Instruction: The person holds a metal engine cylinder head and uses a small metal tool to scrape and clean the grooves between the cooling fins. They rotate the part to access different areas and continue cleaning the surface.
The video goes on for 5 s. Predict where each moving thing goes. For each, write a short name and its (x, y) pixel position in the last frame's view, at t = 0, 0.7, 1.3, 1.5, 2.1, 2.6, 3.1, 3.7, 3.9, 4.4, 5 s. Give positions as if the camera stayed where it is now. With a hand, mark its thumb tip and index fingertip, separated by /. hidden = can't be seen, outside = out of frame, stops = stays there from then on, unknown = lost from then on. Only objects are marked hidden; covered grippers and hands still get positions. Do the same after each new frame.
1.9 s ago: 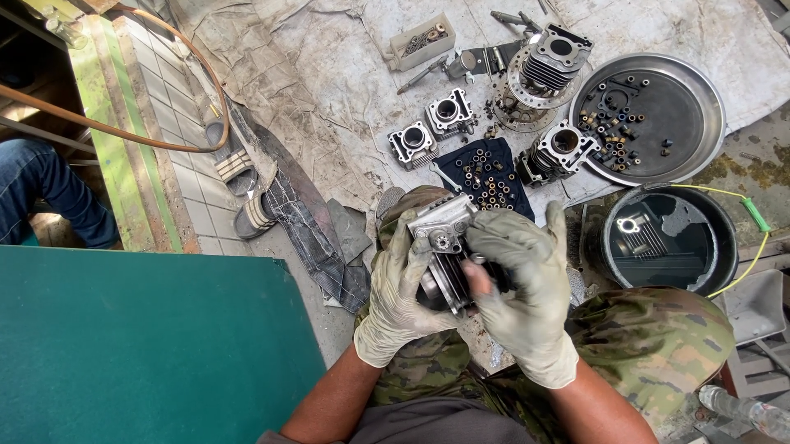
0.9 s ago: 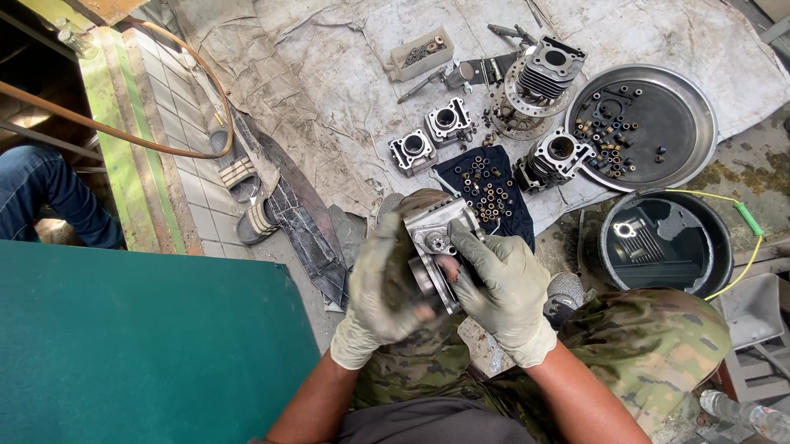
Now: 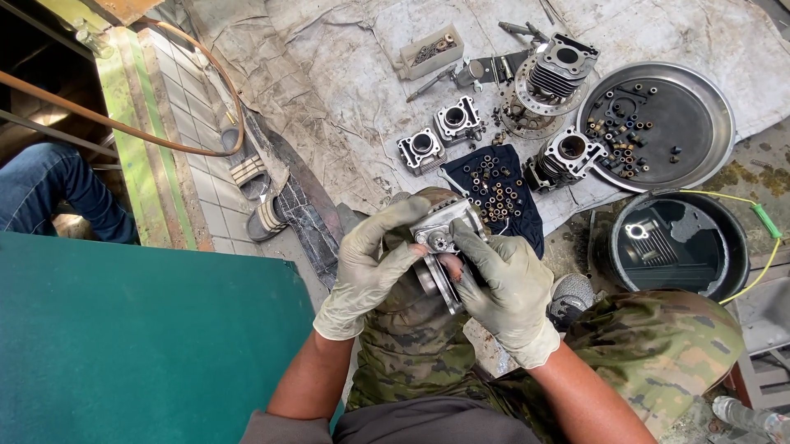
finned metal engine cylinder: (452, 253) (454, 252) (454, 253) (455, 254) (450, 252) (451, 250) (453, 250) (453, 251) (453, 251) (452, 253) (452, 281)
left hand: (440, 245)/(428, 223) (443, 247)/(437, 223) (445, 251)/(432, 224) (440, 246)/(434, 225) outside/(273, 338) (421, 414)/(400, 309) (425, 248)/(433, 221) (434, 245)/(432, 229) (434, 243)/(433, 218) (438, 249)/(434, 232) (487, 224)/(488, 206)
right hand: (452, 253)/(457, 230) (451, 253)/(457, 229) (448, 252)/(457, 231) (450, 252)/(459, 230) (451, 255)/(460, 234) (452, 254)/(458, 229) (449, 252)/(459, 230) (450, 253)/(459, 232) (453, 254)/(460, 232) (449, 253)/(457, 232) (458, 258)/(459, 254)

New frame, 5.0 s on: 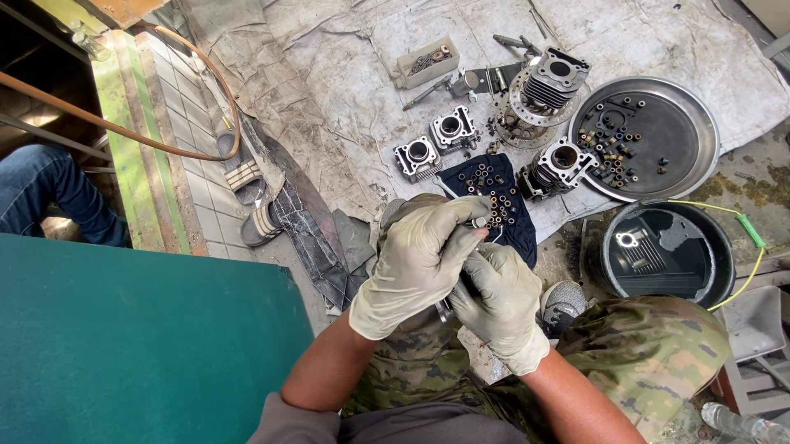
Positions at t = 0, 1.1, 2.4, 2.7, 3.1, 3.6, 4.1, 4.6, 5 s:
finned metal engine cylinder: (449, 286) (435, 265) (402, 263) (406, 257) (424, 254) (439, 259) (428, 272) stops
small metal chain tensioner: hidden hidden hidden hidden hidden hidden hidden (405, 261) (360, 261)
left hand: (484, 230)/(485, 212) (445, 229)/(441, 207) (382, 244)/(368, 230) (379, 244)/(372, 229) (407, 242)/(393, 226) (433, 233)/(419, 219) (442, 245)/(426, 216) (410, 273)/(396, 245) (359, 276)/(342, 243)
right hand: (455, 264)/(456, 260) (497, 194)/(481, 199) (523, 263)/(519, 259) (521, 256)/(517, 252) (519, 258)/(510, 262) (474, 192)/(452, 173) (402, 325)/(423, 225) (411, 324)/(432, 228) (425, 327)/(443, 234)

